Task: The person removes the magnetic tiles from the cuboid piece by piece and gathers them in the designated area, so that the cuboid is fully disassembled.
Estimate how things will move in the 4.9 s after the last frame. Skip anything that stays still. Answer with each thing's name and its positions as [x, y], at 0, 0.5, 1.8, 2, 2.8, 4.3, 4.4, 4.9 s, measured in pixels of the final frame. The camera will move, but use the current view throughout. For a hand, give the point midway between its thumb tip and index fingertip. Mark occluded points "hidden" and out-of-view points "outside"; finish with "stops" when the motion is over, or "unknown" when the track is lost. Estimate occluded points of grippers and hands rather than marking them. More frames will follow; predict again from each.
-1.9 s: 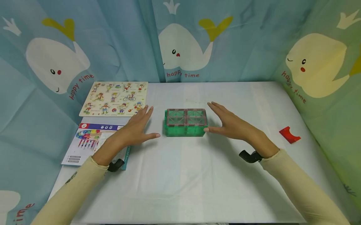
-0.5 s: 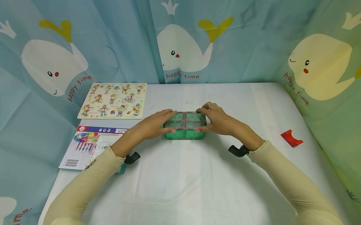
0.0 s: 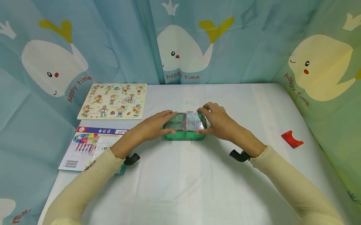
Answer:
pink square magnetic tile: [195, 121] [222, 111] [252, 111] stops
right hand: [205, 123] [230, 114] [264, 114] [264, 113] [212, 116] [216, 119] [217, 120] [219, 122]

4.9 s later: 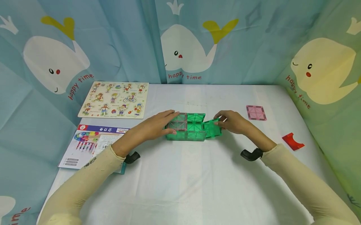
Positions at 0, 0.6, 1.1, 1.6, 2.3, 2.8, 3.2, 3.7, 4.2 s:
green square magnetic tile: [212, 129] [220, 119] [236, 107] [238, 111] [236, 113] stops
right hand: [221, 122] [231, 111] [247, 101] [248, 105] [245, 107] [231, 102] [212, 126] [207, 136] [209, 139]

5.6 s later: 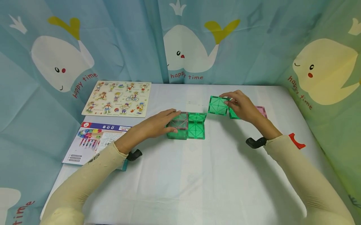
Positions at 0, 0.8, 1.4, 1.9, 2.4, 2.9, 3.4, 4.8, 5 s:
green square magnetic tile: [197, 117] [197, 117] [197, 117] [197, 117] [196, 117] [196, 117] [205, 112] [220, 131] [219, 131]
right hand: [230, 100] [225, 104] [218, 102] [205, 113] [207, 117] [207, 118] [215, 110] [229, 124] [227, 124]

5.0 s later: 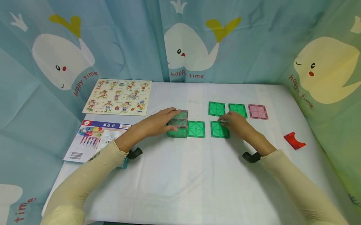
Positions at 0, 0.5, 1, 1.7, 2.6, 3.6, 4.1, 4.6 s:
green square magnetic tile: [196, 129] [196, 129] [196, 129] [223, 122] [243, 130] stops
right hand: [227, 123] [204, 129] [204, 129] [231, 122] [251, 134] [195, 112] [190, 113] [190, 113]

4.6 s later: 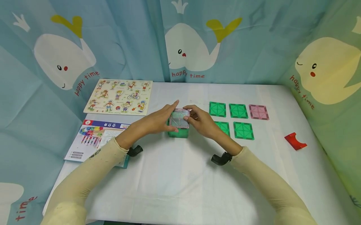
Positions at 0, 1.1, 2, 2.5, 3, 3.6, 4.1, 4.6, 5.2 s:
pink square magnetic tile: [180, 118] [229, 116] [267, 131] stops
green square magnetic tile: [179, 133] [179, 133] [179, 133] [179, 133] [179, 133] [178, 133] [178, 135] [198, 132] [224, 147]
right hand: [190, 113] [244, 111] [280, 125] [276, 124] [215, 126] [187, 133] [188, 138] [209, 130] [235, 139]

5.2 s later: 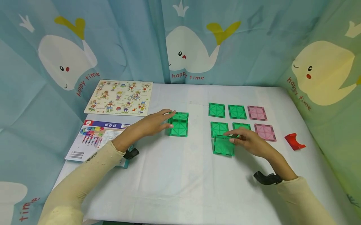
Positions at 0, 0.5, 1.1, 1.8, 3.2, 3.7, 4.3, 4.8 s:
green square magnetic tile: [180, 117] [180, 117] [180, 117] [179, 116] [240, 117] [250, 149] [246, 152] [245, 155]
right hand: [234, 139] [230, 142] [221, 132] [191, 116] [255, 116] [262, 141] [254, 146] [228, 137]

